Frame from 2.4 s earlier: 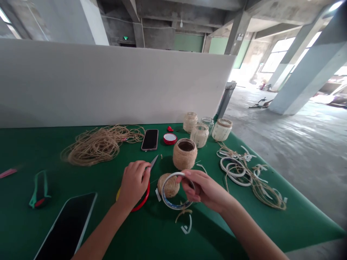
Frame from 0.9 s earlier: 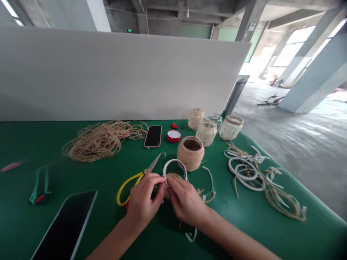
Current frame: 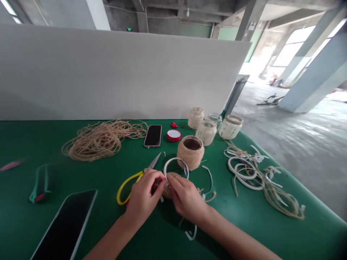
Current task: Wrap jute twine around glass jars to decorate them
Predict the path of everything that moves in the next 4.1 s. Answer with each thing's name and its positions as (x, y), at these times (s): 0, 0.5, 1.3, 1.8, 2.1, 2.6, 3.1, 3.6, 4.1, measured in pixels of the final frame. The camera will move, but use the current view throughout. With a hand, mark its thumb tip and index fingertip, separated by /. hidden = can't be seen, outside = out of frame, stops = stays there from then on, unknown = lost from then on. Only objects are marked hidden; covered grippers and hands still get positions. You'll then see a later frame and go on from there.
thin white tape roll: (176, 173) (176, 173) (175, 176) (172, 177) (174, 173) (202, 196) (231, 174) (233, 171) (233, 171)
left hand: (163, 181)/(164, 180) (164, 182)/(165, 182) (163, 187)/(166, 186) (164, 189)/(167, 191) (155, 182)/(157, 184) (153, 177)/(156, 167) (152, 174)/(154, 166) (148, 172)/(150, 159) (160, 180)/(161, 172)
right hand: (171, 188)/(163, 182) (171, 188)/(163, 183) (173, 188)/(168, 191) (174, 187)/(172, 199) (179, 178)/(171, 181) (201, 213)/(190, 204) (233, 186)/(225, 181) (220, 185)/(207, 175) (165, 180)/(161, 180)

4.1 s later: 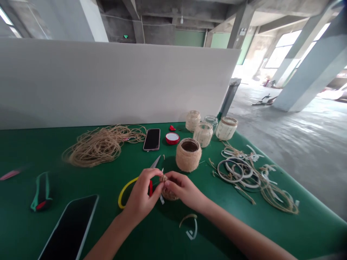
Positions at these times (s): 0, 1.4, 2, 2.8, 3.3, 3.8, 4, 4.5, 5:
small jute twine knot: (163, 178) (166, 180) (167, 182) (167, 181) (168, 182) stops
left hand: (160, 182)/(161, 174) (163, 181)/(160, 186) (165, 182)/(164, 183) (165, 183)/(169, 176) (166, 187)/(169, 180) (167, 187)/(170, 181) stops
right hand: (165, 181)/(161, 182) (170, 182)/(165, 184) (169, 184)/(165, 191) (172, 181)/(167, 190) (174, 185)/(173, 186) (174, 187)/(172, 188) stops

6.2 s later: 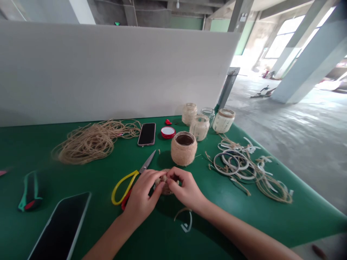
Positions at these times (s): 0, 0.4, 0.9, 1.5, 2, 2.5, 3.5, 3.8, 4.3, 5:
left hand: (162, 183)/(167, 174) (162, 183)/(167, 173) (161, 181)/(161, 176) (161, 183)/(162, 180) (160, 182)/(161, 178) (161, 183)/(163, 179) (162, 183)/(165, 182) stops
right hand: (171, 182)/(170, 183) (171, 181)/(168, 182) (170, 182)/(167, 183) (168, 184)/(167, 183) (168, 183)/(168, 183) (169, 183)/(170, 187) (169, 182)/(171, 189) (170, 183)/(171, 189) (170, 186)/(176, 192) (170, 184)/(171, 189)

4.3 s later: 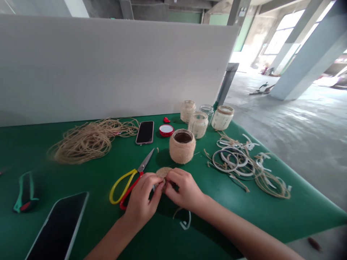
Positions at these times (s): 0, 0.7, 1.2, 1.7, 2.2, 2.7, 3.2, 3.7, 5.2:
left hand: (159, 185)/(164, 183) (160, 183)/(163, 181) (161, 185)/(164, 183) (161, 186)/(165, 184) (161, 187)/(167, 185) (161, 185)/(166, 184) (159, 183)/(162, 179) (158, 181)/(162, 179) (161, 181)/(164, 174)
right hand: (168, 184)/(174, 191) (169, 182)/(170, 188) (169, 185)/(172, 190) (170, 184)/(173, 190) (170, 186)/(173, 192) (171, 184)/(175, 190) (169, 183)/(171, 188) (168, 184)/(169, 186) (167, 181)/(165, 181)

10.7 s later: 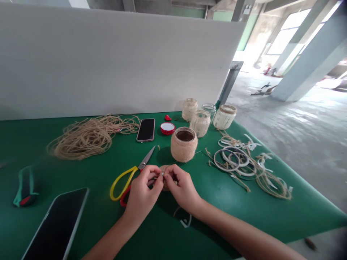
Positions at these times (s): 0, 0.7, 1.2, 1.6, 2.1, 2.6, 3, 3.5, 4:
right hand: (167, 175)/(166, 178) (164, 181)/(162, 184) (163, 180)/(162, 184) (164, 180)/(163, 182) (168, 175)/(164, 178) (167, 178)/(167, 178) (169, 180)/(169, 180) (168, 176)/(168, 178) (164, 176)/(170, 181)

